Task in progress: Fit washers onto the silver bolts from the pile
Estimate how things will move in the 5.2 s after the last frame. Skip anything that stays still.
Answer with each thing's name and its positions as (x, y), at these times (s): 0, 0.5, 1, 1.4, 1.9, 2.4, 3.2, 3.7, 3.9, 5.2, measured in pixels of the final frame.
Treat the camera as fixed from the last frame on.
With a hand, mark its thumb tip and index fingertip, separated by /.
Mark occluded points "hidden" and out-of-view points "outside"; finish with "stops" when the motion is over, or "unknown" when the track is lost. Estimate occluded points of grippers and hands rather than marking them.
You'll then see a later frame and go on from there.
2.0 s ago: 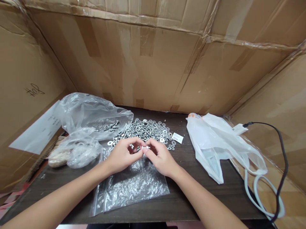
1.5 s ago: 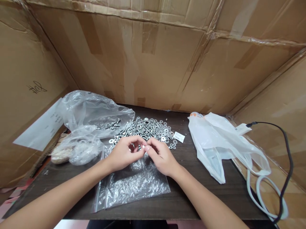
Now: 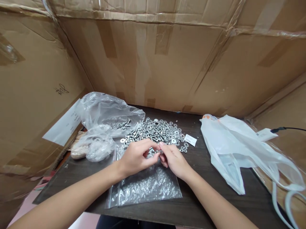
right hand: (160, 141)/(163, 160) (160, 142)/(163, 158) (157, 144)/(159, 154) (156, 146)/(159, 154) (158, 146)/(160, 154) (160, 143)/(165, 161) (158, 146)/(162, 156) (157, 144)/(164, 160) (157, 145)/(161, 155) (158, 143)/(161, 157)

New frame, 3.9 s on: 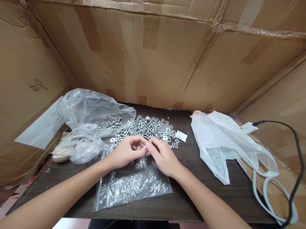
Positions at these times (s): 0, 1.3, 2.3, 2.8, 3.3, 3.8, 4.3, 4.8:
clear plastic bag with food: (79, 146) (79, 146) (79, 146) (79, 146) (80, 150) (80, 156) (87, 155) (98, 161)
silver bolt with washer: (145, 147) (148, 147) (149, 153) hidden hidden hidden hidden hidden
left hand: (146, 150)/(148, 149) (147, 149)/(150, 147) (148, 154)/(153, 148) (80, 135)/(81, 132) (63, 136)/(70, 136) (68, 148)/(77, 140) (75, 161)/(76, 154) (73, 155)/(76, 156)
right hand: (146, 143)/(150, 153) (148, 141)/(151, 154) (148, 143)/(154, 156) (140, 159)/(144, 162) (106, 170)/(107, 171) (92, 146)/(93, 148) (94, 145)/(91, 149) (104, 149)/(100, 150)

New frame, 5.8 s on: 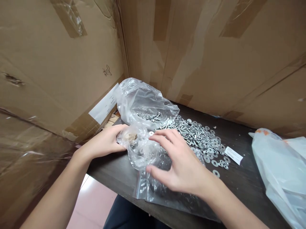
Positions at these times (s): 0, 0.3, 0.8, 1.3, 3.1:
clear plastic bag with food: (140, 148) (138, 150) (137, 165) (149, 166) (176, 189)
left hand: (132, 146)/(135, 133) (133, 148)/(137, 133) (132, 161)/(139, 141) (136, 154)/(149, 153) (159, 180)/(175, 166)
right hand: (152, 163)/(149, 142) (156, 159)/(148, 145) (155, 176)/(151, 179) (162, 178)/(166, 156) (201, 203)/(199, 216)

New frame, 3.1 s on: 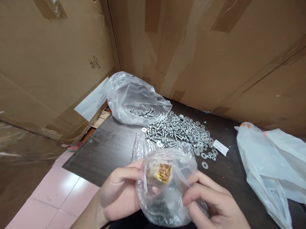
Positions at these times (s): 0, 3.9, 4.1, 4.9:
clear plastic bag with food: (165, 183) (158, 191) (154, 174) (115, 139)
left hand: (148, 176)/(165, 161) (148, 170)/(162, 168) (134, 147)/(142, 140) (103, 121)/(108, 114)

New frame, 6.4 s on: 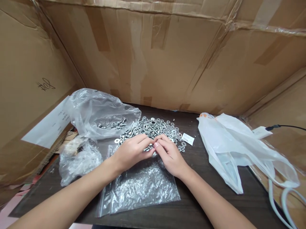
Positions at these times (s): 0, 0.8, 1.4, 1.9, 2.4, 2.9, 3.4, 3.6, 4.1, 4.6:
right hand: (155, 142)/(156, 153) (160, 141)/(158, 148) (158, 142)/(157, 151) (160, 140)/(158, 151) (159, 142)/(156, 143) (160, 142)/(158, 147) (159, 145)/(157, 145) (159, 144)/(158, 145) (160, 141)/(161, 151) (159, 142)/(159, 152)

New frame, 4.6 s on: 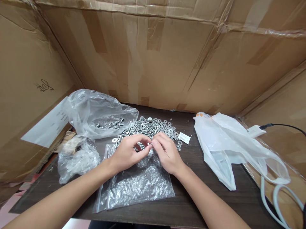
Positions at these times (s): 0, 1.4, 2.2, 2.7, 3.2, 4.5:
right hand: (154, 140)/(154, 150) (151, 144)/(155, 151) (153, 139)/(160, 156) (153, 141)/(160, 157) (152, 140)/(157, 157) (152, 138)/(158, 155)

